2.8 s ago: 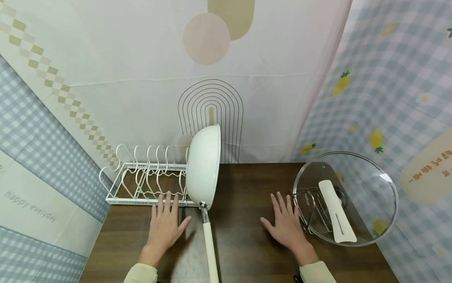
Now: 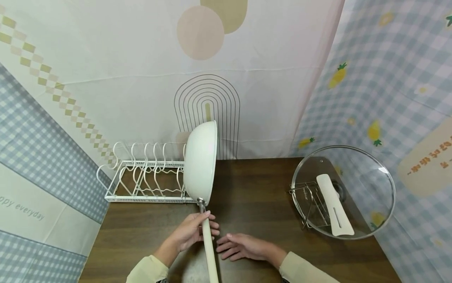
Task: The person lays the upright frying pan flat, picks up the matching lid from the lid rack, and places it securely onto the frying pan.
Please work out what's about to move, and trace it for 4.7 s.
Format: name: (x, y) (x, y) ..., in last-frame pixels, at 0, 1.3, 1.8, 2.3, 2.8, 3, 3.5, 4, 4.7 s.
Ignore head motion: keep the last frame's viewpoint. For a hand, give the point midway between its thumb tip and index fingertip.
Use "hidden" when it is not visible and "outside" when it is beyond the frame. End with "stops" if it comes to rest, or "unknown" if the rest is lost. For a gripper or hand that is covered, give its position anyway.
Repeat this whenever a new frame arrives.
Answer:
right hand: (225, 238) (207, 251) (203, 250) (207, 248) (208, 248) (208, 248) (208, 248) (208, 247) (212, 247)

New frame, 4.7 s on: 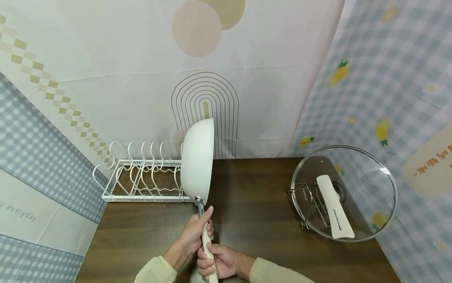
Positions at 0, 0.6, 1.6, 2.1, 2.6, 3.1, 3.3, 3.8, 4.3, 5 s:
white frying pan with dark interior: (198, 163) (193, 153) (191, 139) (193, 130) (202, 130) (205, 127) (206, 127) (215, 126) (219, 128) (219, 133)
left hand: (212, 214) (211, 210) (211, 205) (216, 198) (223, 195) (228, 190) (230, 189) (229, 192) (229, 194) (233, 197)
right hand: (210, 249) (209, 246) (211, 242) (214, 237) (221, 236) (225, 231) (227, 230) (221, 233) (217, 234) (216, 236)

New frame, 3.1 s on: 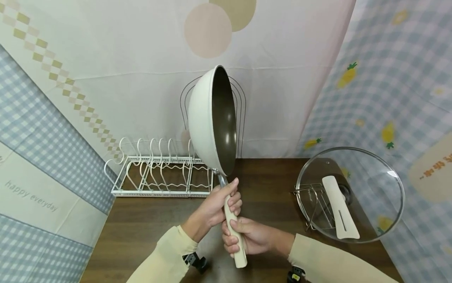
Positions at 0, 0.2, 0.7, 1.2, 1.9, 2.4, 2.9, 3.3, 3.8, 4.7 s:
white frying pan with dark interior: (213, 126) (215, 125) (223, 124) (227, 127) (226, 132) (229, 136) (234, 139) (236, 138) stops
left hand: (235, 187) (237, 186) (236, 189) (236, 191) (240, 194) (243, 198) (244, 199) (244, 196) (241, 198) (241, 199)
right hand: (232, 227) (233, 225) (228, 228) (224, 230) (222, 232) (220, 233) (219, 234) (218, 234) (237, 217) (280, 170)

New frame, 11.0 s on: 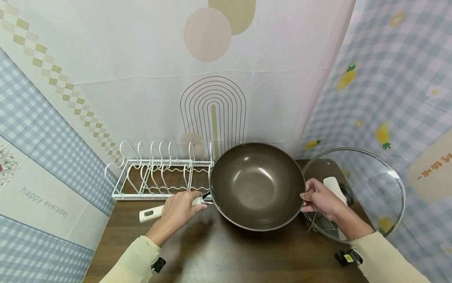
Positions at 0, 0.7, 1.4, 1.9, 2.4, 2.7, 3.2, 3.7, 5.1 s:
white frying pan with dark interior: (256, 188) (254, 199) stops
left hand: (207, 199) (206, 207) (207, 210) (207, 209) (207, 207) (208, 208) (208, 207) (208, 207) (211, 201)
right hand: (304, 192) (300, 209) (298, 211) (297, 210) (296, 208) (295, 209) (295, 208) (294, 209) (296, 205)

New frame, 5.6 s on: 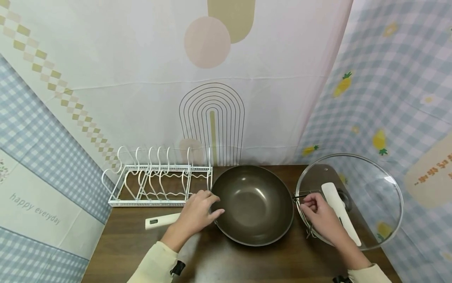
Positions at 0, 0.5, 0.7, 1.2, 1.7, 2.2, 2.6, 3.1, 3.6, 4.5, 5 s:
left hand: (223, 205) (237, 203) (244, 203) (258, 201) (269, 204) (277, 203) (287, 204) (302, 205) (314, 208) (322, 218) (321, 216)
right hand: (304, 202) (314, 198) (322, 198) (336, 197) (345, 202) (345, 206) (342, 211) (333, 215) stops

